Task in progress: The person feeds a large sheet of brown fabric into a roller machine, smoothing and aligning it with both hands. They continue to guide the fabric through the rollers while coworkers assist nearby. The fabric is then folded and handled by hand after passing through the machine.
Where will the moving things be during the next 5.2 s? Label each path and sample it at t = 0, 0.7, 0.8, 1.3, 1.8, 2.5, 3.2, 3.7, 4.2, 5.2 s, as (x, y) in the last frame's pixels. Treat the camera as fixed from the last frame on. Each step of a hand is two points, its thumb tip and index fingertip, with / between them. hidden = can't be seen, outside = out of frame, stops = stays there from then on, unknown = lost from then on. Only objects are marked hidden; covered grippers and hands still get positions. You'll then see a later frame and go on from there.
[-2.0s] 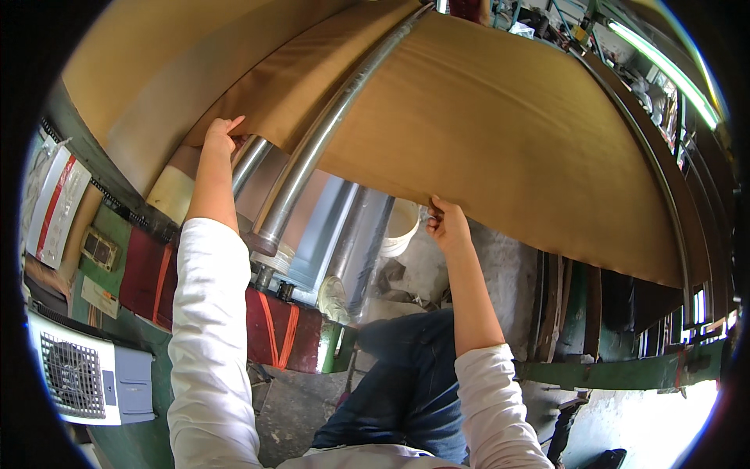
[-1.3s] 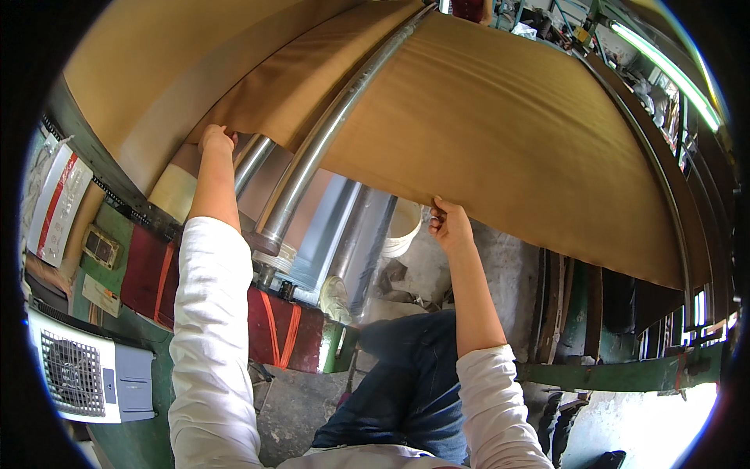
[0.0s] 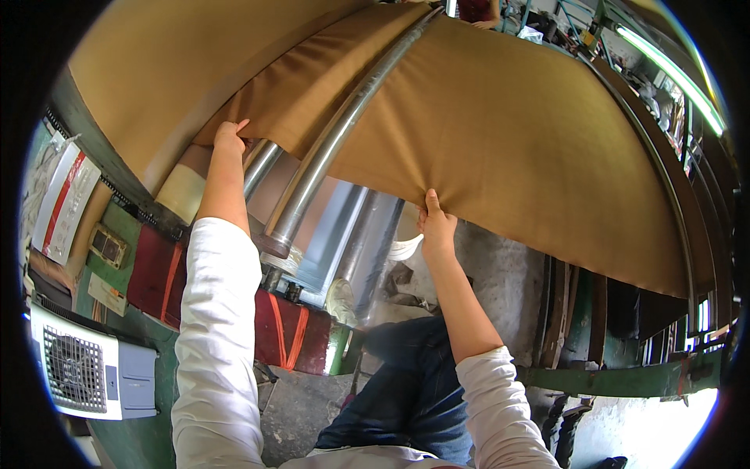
large brown fabric sheet: (459, 120) (458, 121) (463, 122) (459, 122) (462, 121) (464, 121) (481, 132) (551, 190) (427, 166) (438, 143)
left hand: (235, 125)/(238, 122) (238, 122)/(243, 119) (240, 123)/(244, 120) (225, 130)/(223, 129) (233, 124)/(242, 120) (234, 122)/(237, 121) (201, 140)/(217, 122) unknown
right hand: (434, 189)/(430, 199) (404, 194)/(399, 209) (406, 193)/(398, 211) (442, 196)/(442, 204) (422, 194)/(424, 202) (413, 196)/(406, 206) (409, 188)/(404, 202) (387, 176)/(388, 172) (376, 180)/(368, 183) (425, 193)/(423, 201)

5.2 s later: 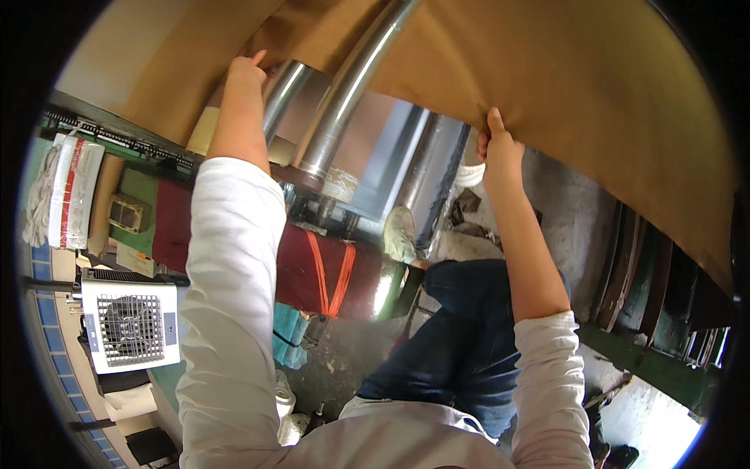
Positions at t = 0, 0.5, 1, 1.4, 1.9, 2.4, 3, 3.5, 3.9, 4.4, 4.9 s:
large brown fabric sheet: (504, 53) (492, 25) outside (554, 1) (543, 26) (543, 22) (541, 21) (553, 19) (547, 4) outside outside
left hand: (252, 56)/(258, 52) (247, 76)/(250, 76) (256, 73)/(261, 73) (251, 78)/(253, 82) (137, 266)/(126, 277) (139, 265)/(135, 268) (152, 266)/(138, 268) (136, 272)/(125, 280) (192, 139)/(192, 135) (266, 65)/(272, 53) (260, 65)/(263, 60)
right hand: (493, 110)/(491, 121) (518, 137)/(518, 143) (635, 208)/(638, 197) (630, 204)/(628, 200) (620, 199)/(619, 199) (607, 196)/(605, 193) (598, 189)/(595, 183) (583, 179)/(579, 174) (573, 172)/(568, 168) (561, 165)/(555, 159) (620, 184)/(618, 174)

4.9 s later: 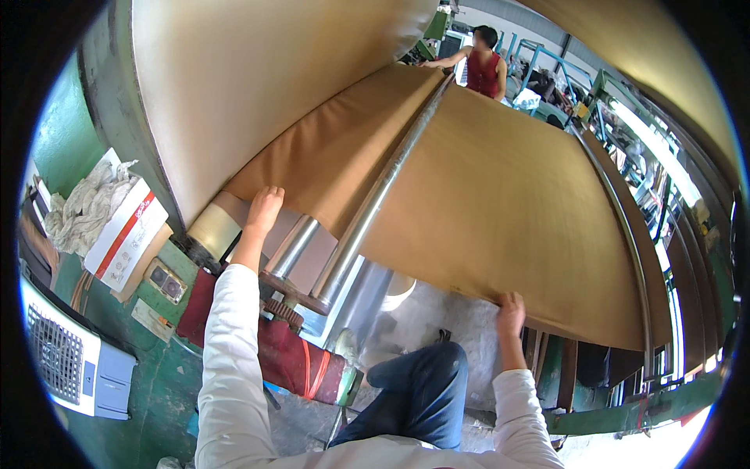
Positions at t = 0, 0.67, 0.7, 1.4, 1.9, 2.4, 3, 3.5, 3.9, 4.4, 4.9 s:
left hand: (276, 196)/(278, 191) (262, 196)/(263, 195) (261, 195)/(262, 193) (263, 194)/(263, 190) (272, 193)/(273, 189) (258, 196)/(257, 192) (265, 195)/(267, 192) (277, 192)/(278, 185) (272, 192)/(273, 191) (256, 197)/(260, 192) (261, 199)/(264, 190)
right hand: (507, 307)/(505, 301) (505, 316)/(502, 312) (504, 316)/(502, 311) (486, 310)/(485, 307) (474, 306)/(473, 302) (462, 303)/(461, 298) (450, 295)/(448, 291) (440, 290)/(437, 284) (498, 304)/(495, 298) (478, 316)/(476, 314) (469, 314)/(467, 313)

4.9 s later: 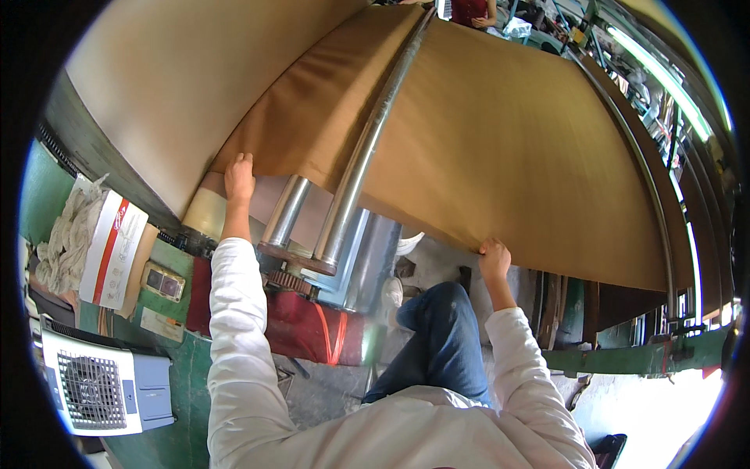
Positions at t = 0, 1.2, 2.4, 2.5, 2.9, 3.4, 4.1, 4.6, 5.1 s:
large brown fabric sheet: (443, 123) (437, 131) (473, 147) (474, 148) (445, 128) (436, 119) (432, 121) (442, 122) (444, 120)
left hand: (250, 167)/(252, 158) (255, 166)/(254, 155) (236, 171)/(234, 164) (236, 168)/(235, 164) (254, 151)/(259, 149) (244, 158)/(246, 155) (253, 156)/(257, 154) (242, 158)/(244, 154) (234, 162)/(228, 163)
right hand: (488, 252)/(486, 251) (458, 245)/(454, 243) (474, 242)/(472, 237) (471, 243)/(469, 236) (468, 242)/(466, 237) (454, 236)/(450, 230) (445, 229)/(441, 224) (507, 254)/(505, 250) (488, 254)/(486, 251)

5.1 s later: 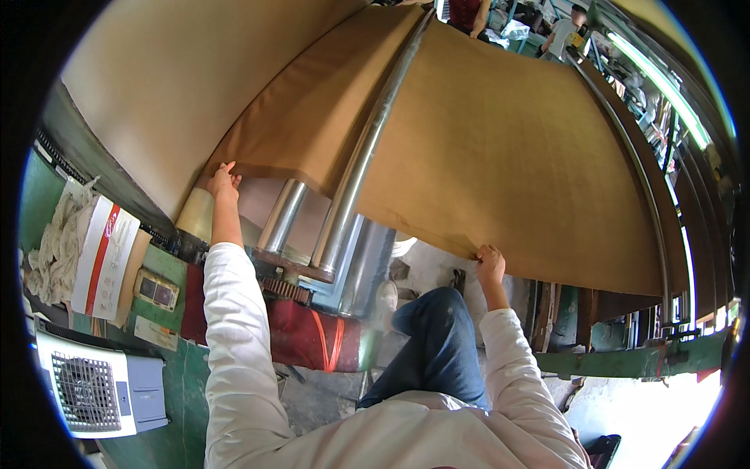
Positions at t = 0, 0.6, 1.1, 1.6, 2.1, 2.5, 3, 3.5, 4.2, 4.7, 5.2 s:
large brown fabric sheet: (443, 123) (439, 120) (439, 121) (432, 115) (436, 117) (436, 118) (431, 116) (431, 118) stops
left hand: (226, 163)/(220, 164) (248, 159)/(246, 152) (233, 161)/(231, 161) (243, 160)/(245, 158) (237, 161)/(234, 162) (235, 166)/(235, 165) (247, 161)/(248, 159) (238, 164)/(233, 164) (233, 166)/(233, 165) (246, 162)/(245, 159) (244, 158)/(242, 153)
right hand: (484, 258)/(482, 255) (473, 253)/(471, 249) (462, 250)/(459, 245) (449, 244)/(446, 240) (439, 241)/(436, 237) (430, 242)/(428, 239) (495, 250)/(495, 247) (487, 261)/(487, 257) (470, 257)/(469, 251) (459, 255)/(459, 250) (480, 237)/(480, 229)

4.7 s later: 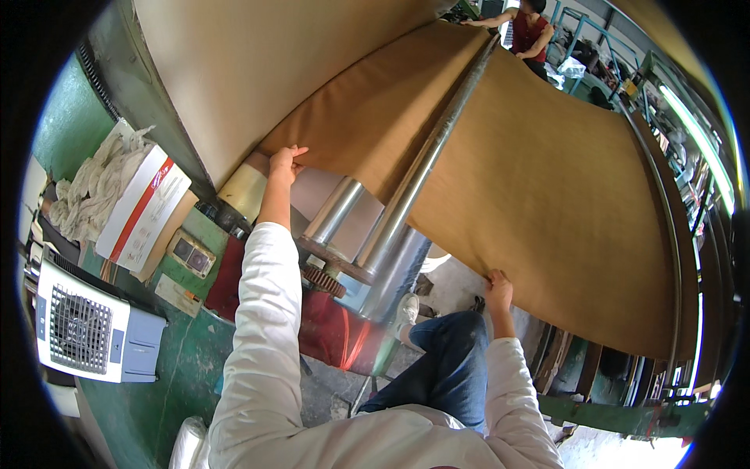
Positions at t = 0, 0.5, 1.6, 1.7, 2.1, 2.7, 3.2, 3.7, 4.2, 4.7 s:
large brown fabric sheet: (490, 147) (486, 149) (470, 145) (466, 144) (460, 142) (456, 138) (449, 133) (441, 129) (447, 131) (428, 133)
left hand: (302, 149)/(300, 146) (301, 144)/(299, 140) (303, 139)/(309, 139) (299, 139)/(305, 139) (285, 142)/(296, 139) (307, 143)/(310, 140) (288, 143)/(291, 142) (302, 145)/(305, 144) (306, 143)/(311, 143) (299, 144)/(298, 142)
right hand: (490, 283)/(491, 277) (513, 269)/(515, 262) (553, 263)/(553, 260) (554, 261)/(553, 257) (527, 275)/(526, 271) (514, 266)/(512, 260) (507, 261)/(505, 259) (493, 254)/(492, 252) (492, 255)/(495, 245) (470, 276)/(474, 261)

